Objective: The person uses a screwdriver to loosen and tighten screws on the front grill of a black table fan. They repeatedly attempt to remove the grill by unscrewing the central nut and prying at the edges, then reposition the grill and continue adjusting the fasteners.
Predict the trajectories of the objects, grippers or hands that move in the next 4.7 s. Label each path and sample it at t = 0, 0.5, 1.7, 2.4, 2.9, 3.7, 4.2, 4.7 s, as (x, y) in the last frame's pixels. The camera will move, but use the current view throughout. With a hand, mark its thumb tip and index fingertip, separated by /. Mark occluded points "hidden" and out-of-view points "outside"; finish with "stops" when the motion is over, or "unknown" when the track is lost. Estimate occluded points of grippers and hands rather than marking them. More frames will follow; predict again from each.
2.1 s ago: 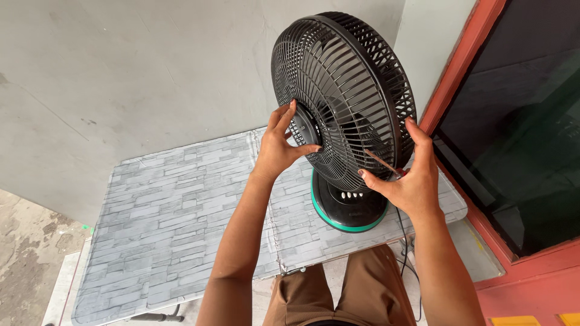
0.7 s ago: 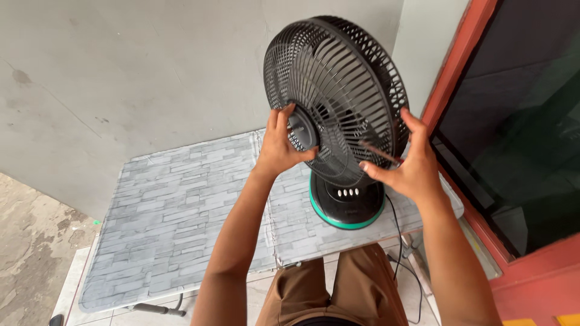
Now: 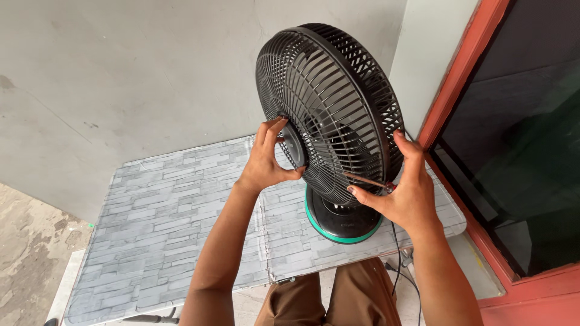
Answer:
red-handled screwdriver: (382, 186) (382, 185) (390, 183) (385, 183) (386, 184) (384, 184) (369, 194) (365, 199)
right hand: (353, 189)/(401, 135) (353, 190)/(399, 135) (359, 187)/(407, 132) (356, 188)/(403, 133) (357, 189)/(404, 135) (354, 187)/(401, 135) (336, 201)/(401, 141) (337, 193)/(399, 147)

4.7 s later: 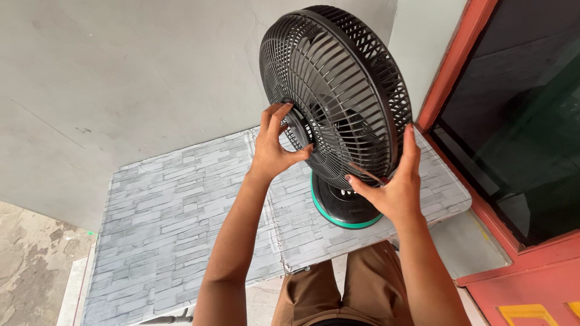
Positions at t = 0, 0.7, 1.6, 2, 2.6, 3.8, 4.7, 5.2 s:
red-handled screwdriver: (380, 181) (388, 173) (391, 175) (391, 177) (388, 178) (387, 175) (388, 177) (391, 177)
right hand: (350, 178)/(411, 127) (359, 177)/(417, 121) (363, 180)/(420, 122) (362, 181)/(419, 123) (358, 181)/(414, 123) (358, 180)/(414, 123) (359, 181)/(414, 123) (362, 182)/(419, 123)

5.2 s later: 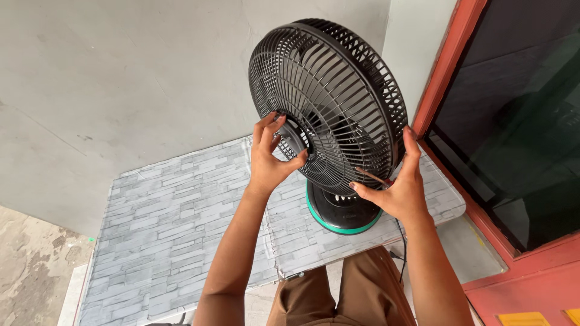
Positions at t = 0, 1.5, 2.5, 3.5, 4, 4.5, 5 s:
black table fan with green-rimmed base: (330, 120) (339, 124) (341, 116) (334, 114) (337, 117) (343, 120) (340, 122)
red-handled screwdriver: (383, 182) (422, 166) (391, 138) (349, 157) (366, 157) (415, 160) (410, 162)
left hand: (305, 155)/(284, 117) (279, 132)/(234, 113) (293, 155)/(253, 119) (299, 156)/(252, 121) (300, 159)/(251, 125) (288, 158)/(251, 115) (286, 158)/(249, 116)
right hand: (355, 186)/(409, 129) (398, 174)/(435, 115) (355, 140)/(432, 89) (329, 153)/(354, 113) (347, 147)/(367, 116) (389, 155)/(443, 131) (386, 155)/(436, 130)

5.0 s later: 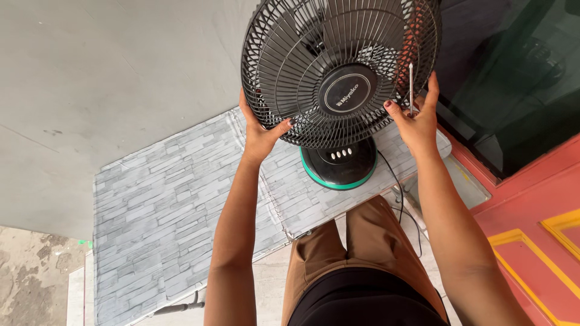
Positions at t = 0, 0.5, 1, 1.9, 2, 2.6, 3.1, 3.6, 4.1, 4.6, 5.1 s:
red-handled screwdriver: (411, 108) (417, 69) outside outside outside outside outside outside outside outside outside
left hand: (293, 121)/(247, 83) (291, 78)/(231, 12) (331, 42)/outside (330, 32)/outside (330, 32)/outside (333, 34)/outside (334, 36)/outside stops
right hand: (388, 104)/(433, 72) (406, 84)/(430, 63) (397, 7)/outside outside outside (374, 9)/outside outside outside (387, 4)/(389, 3) (389, 7)/(398, 3) (398, 6)/outside

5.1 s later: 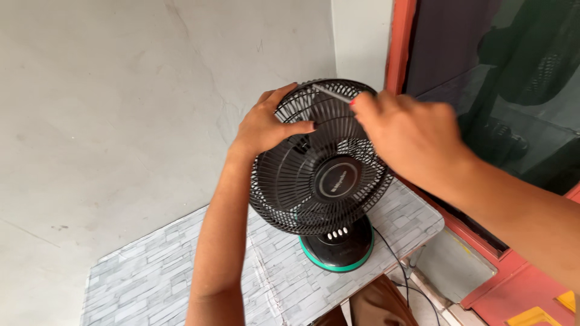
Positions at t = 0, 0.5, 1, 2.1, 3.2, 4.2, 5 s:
black table fan with green-rimmed base: (324, 169) (339, 174) (335, 170) stops
red-handled screwdriver: (351, 102) (446, 120) (455, 129) (419, 125) (425, 128) (428, 119) (421, 127)
left hand: (314, 131)/(293, 84) (356, 122)/(328, 67) (375, 133)/(349, 91) (376, 137)/(351, 92) (379, 139)/(356, 94) (377, 136)/(353, 91) (377, 136)/(350, 91)
right hand: (366, 115)/(376, 111) (452, 130)/(470, 128) (458, 136)/(471, 133) (421, 135)/(439, 134) (427, 139)/(450, 139) (432, 133)/(458, 136) (423, 142)/(443, 135)

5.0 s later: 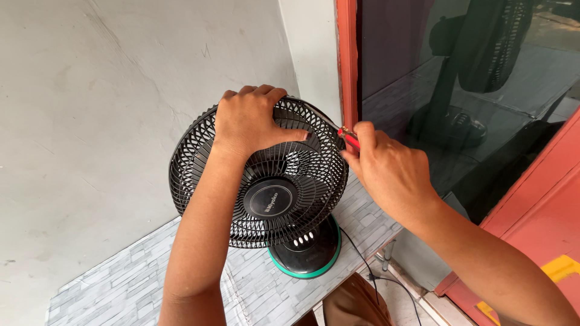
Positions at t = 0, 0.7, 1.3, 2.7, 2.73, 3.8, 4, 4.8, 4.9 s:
black table fan with green-rimmed base: (266, 184) (265, 182) (263, 179) (266, 169) (266, 169) (263, 166) stops
red-handled screwdriver: (342, 132) (343, 128) (369, 148) (380, 194) (379, 194) (373, 180) (375, 177) stops
left hand: (306, 142)/(276, 97) (305, 141)/(275, 97) (289, 143)/(271, 95) (337, 191)/(304, 162) (337, 192)/(304, 162) (323, 217)/(308, 182) stops
right hand: (345, 148)/(364, 139) (347, 145)/(365, 138) (376, 160)/(386, 158) (386, 208)/(386, 193) (385, 208)/(387, 194) (379, 197)/(389, 194) (385, 190)/(386, 185) (386, 189)/(391, 181) (379, 195)/(395, 186)

